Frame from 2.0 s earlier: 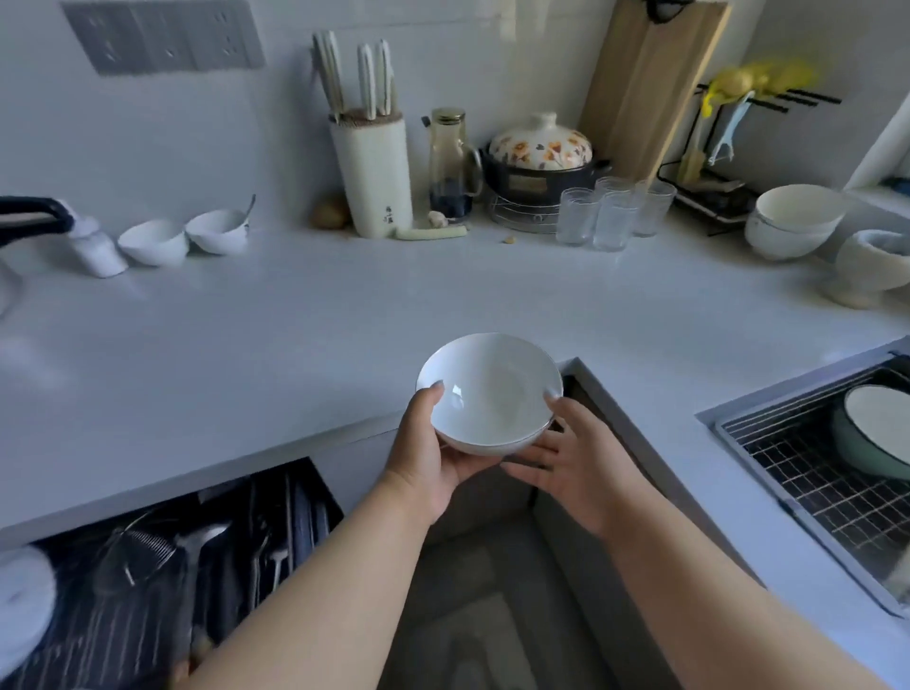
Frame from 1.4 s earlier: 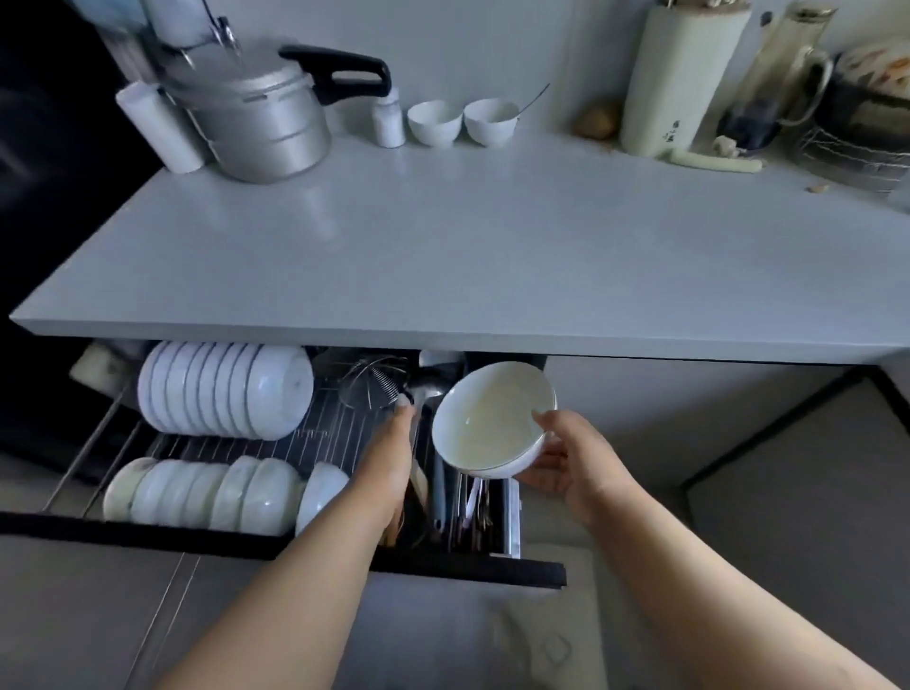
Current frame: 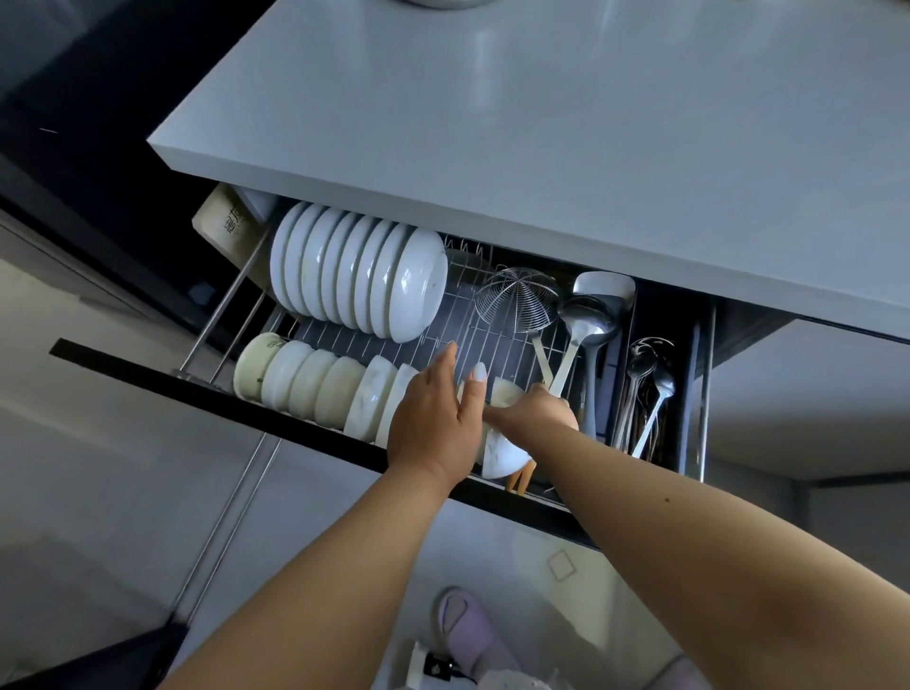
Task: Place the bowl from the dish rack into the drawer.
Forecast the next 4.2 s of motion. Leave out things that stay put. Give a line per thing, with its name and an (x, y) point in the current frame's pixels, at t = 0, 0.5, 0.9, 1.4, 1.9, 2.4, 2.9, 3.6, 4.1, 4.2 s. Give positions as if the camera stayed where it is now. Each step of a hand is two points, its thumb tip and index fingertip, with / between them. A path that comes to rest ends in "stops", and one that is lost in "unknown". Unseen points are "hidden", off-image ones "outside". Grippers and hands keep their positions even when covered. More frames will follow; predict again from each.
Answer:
metal spatula with orange handle: (559, 384) (559, 384) (559, 384) (575, 398) (612, 404) (619, 404) (629, 415) hidden hidden hidden
left hand: (475, 367)/(453, 337) (475, 366)/(454, 338) (479, 367)/(453, 343) (480, 370)/(456, 346) (486, 370)/(460, 353) (481, 376)/(460, 371) (502, 405)/(501, 409) outside outside outside
right hand: (482, 407)/(530, 398) (471, 410)/(519, 401) (490, 408)/(513, 418) (556, 442)/(550, 433) (606, 431)/(599, 410) (614, 440)/(595, 406) (666, 422)/(662, 424) outside outside outside

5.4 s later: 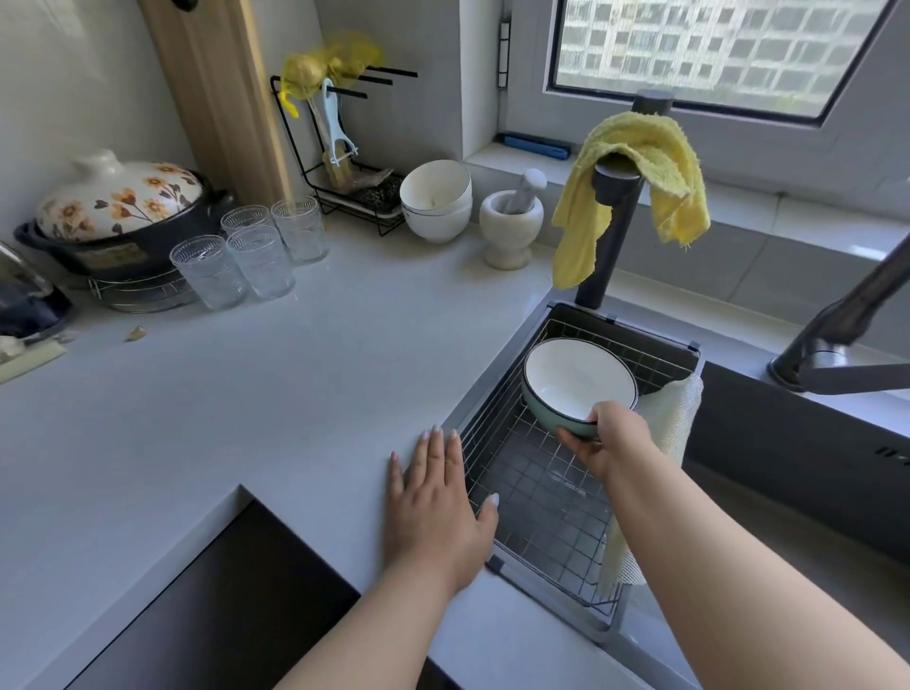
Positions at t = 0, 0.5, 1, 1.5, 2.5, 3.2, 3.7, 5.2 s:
mint green bowl with dark rim: (579, 387) (502, 400) (205, 591) outside outside outside outside hidden
left hand: (491, 488)/(446, 424) (418, 418)/(432, 413) (124, 632)/(195, 590) outside unknown
right hand: (588, 428)/(590, 410) (534, 433)/(530, 423) (256, 593)/(264, 573) outside outside outside outside unknown

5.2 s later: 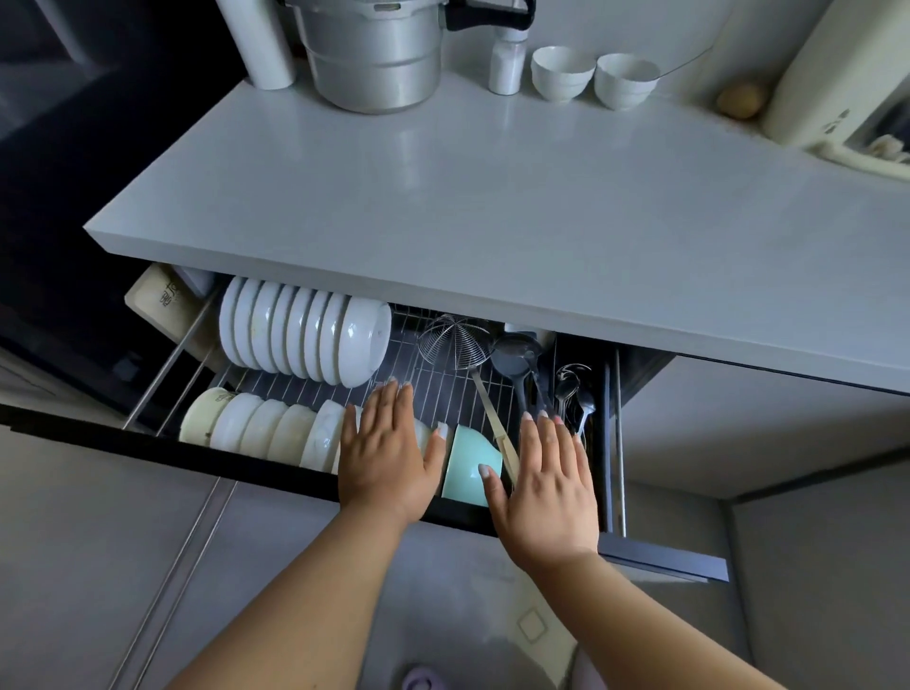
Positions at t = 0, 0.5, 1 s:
black pull-out dish drawer: (377, 415) (391, 379) (391, 347)
left hand: (438, 428)/(403, 373) (459, 383)/(433, 332) (473, 337)/(460, 288)
right hand: (490, 458)/(534, 434) (501, 388)/(542, 355) (497, 337)/(538, 289)

